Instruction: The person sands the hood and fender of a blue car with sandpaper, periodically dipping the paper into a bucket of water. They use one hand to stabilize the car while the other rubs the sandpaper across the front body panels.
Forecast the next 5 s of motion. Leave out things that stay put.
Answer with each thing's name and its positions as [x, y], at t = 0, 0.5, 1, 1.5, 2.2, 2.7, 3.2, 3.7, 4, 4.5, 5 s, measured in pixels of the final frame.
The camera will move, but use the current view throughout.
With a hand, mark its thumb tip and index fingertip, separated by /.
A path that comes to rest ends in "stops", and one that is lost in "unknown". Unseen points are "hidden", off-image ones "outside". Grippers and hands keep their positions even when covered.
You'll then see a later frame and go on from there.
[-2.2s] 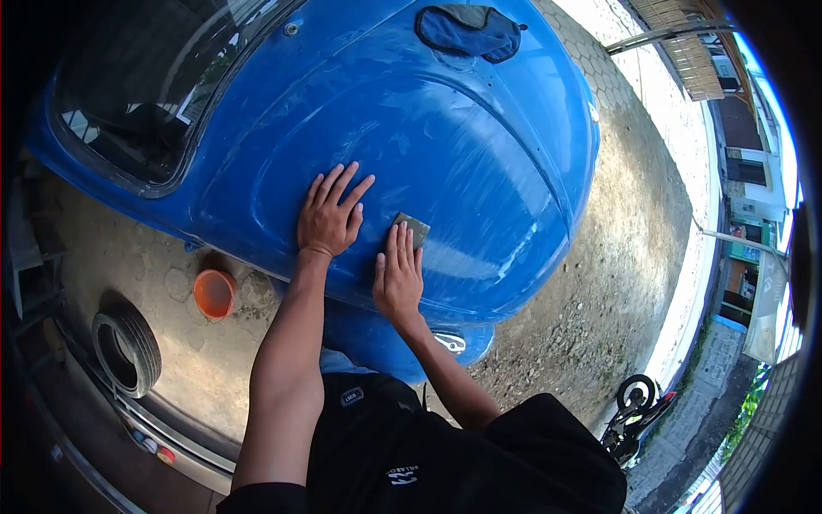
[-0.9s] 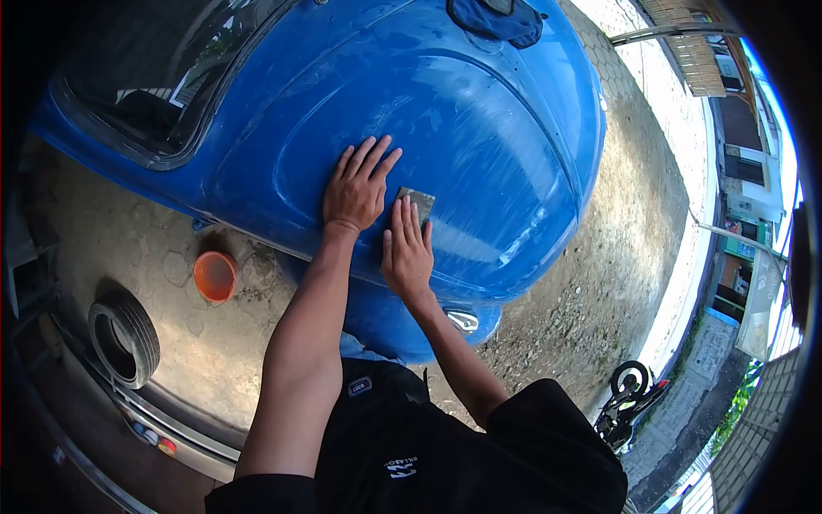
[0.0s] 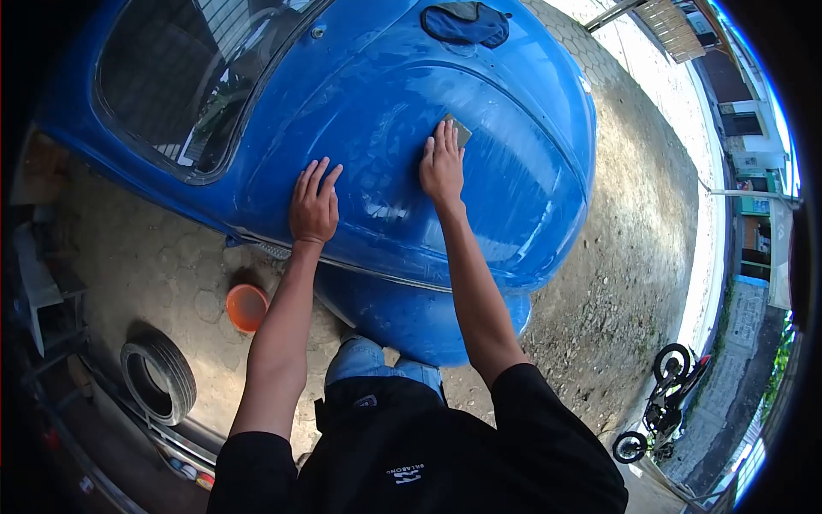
gray piece of sandpaper: [455, 131] [434, 110] [380, 213] [405, 145] [447, 172] [421, 115] [470, 103] [508, 97] [382, 77] [354, 142] [351, 207]
left hand: [330, 186]/[340, 164] [330, 187]/[339, 163] [330, 189]/[339, 163] [329, 189]/[338, 163] [327, 190]/[336, 163] [327, 188]/[337, 163] [327, 189]/[335, 165] [326, 188]/[334, 164] [327, 187]/[335, 164] [325, 189]/[330, 165] [319, 187]/[319, 166]
right hand: [424, 149]/[437, 130] [404, 122]/[421, 102] [363, 227]/[374, 198] [381, 163]/[394, 136] [435, 182]/[446, 159] [414, 132]/[419, 109] [456, 81]/[471, 66] [487, 82]/[504, 82] [371, 99]/[376, 75] [360, 168]/[348, 143] [360, 240]/[340, 220]

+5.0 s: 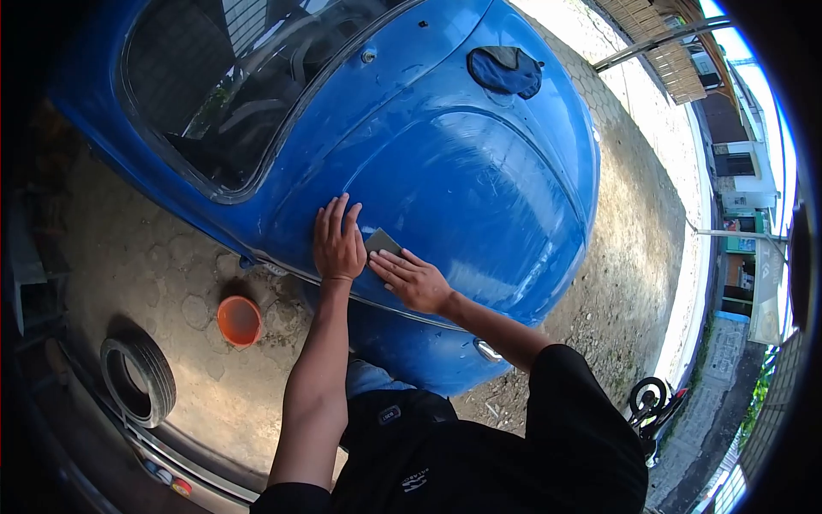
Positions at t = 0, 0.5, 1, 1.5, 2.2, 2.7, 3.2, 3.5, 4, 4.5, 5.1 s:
gray piece of sandpaper: [383, 247] [388, 243] [386, 239] [378, 191] [403, 165] [438, 119] [441, 130] [449, 128] [441, 120] [429, 129] [430, 117]
right hand: [388, 281]/[371, 259] [402, 269]/[391, 243] [390, 269]/[380, 242] [395, 195]/[385, 166] [411, 179]/[404, 162] [429, 137]/[426, 127] [427, 142]/[444, 125] [438, 152]/[443, 144] [436, 133]/[443, 129] [438, 141]/[435, 134] [431, 134]/[426, 127]

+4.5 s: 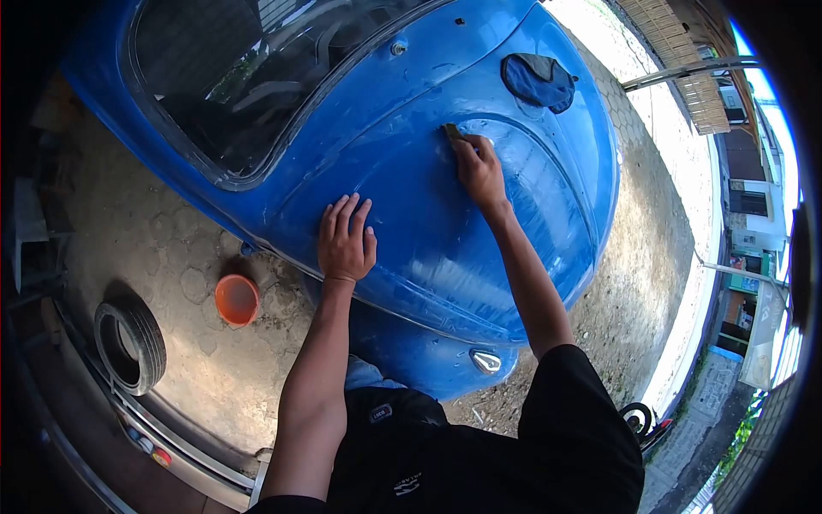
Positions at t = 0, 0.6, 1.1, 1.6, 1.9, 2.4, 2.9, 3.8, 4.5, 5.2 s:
gray piece of sandpaper: [453, 134] [456, 121] [360, 189] [353, 233] [350, 214] [457, 134] [445, 193] [568, 228] [528, 316] [498, 316]
right hand: [462, 147]/[459, 140] [455, 139]/[451, 131] [387, 191]/[376, 183] [369, 246]/[357, 238] [367, 233]/[356, 222] [460, 152]/[456, 143] [462, 211]/[455, 204] [552, 233]/[551, 226] [515, 312]/[518, 309] [490, 322]/[489, 316]

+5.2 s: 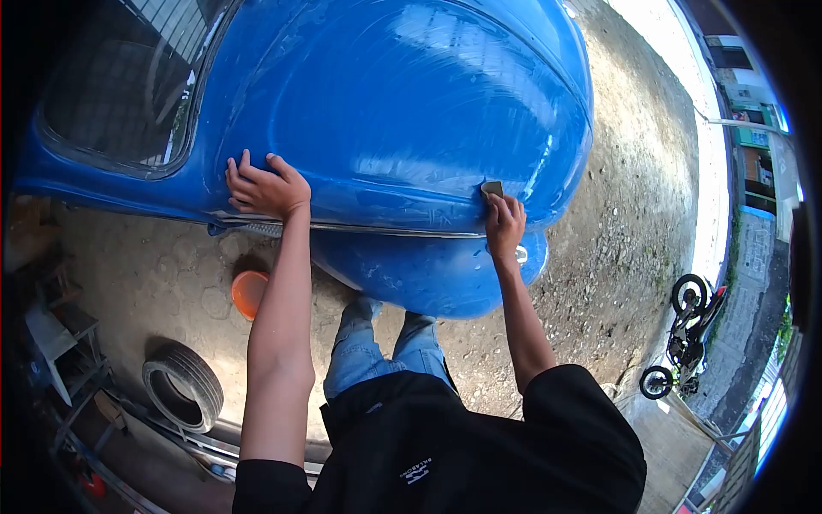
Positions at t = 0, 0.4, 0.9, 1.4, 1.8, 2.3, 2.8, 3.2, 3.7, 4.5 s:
gray piece of sandpaper: [492, 191] [436, 174] [537, 207] [561, 207] [562, 213] [565, 208] [571, 205] [569, 208] [571, 198] [576, 183]
left hand: [267, 154]/[242, 151] [265, 153]/[241, 151] [466, 171]/[465, 143] [546, 176]/[556, 157] stops
right hand: [487, 202]/[482, 194] [445, 192]/[440, 184] [537, 212]/[540, 209] [561, 209]/[561, 209] [564, 209]/[562, 210] [566, 209]/[563, 208] [568, 201]/[570, 202] [570, 201]/[568, 205] [569, 199]/[573, 196] [574, 181]/[574, 181]

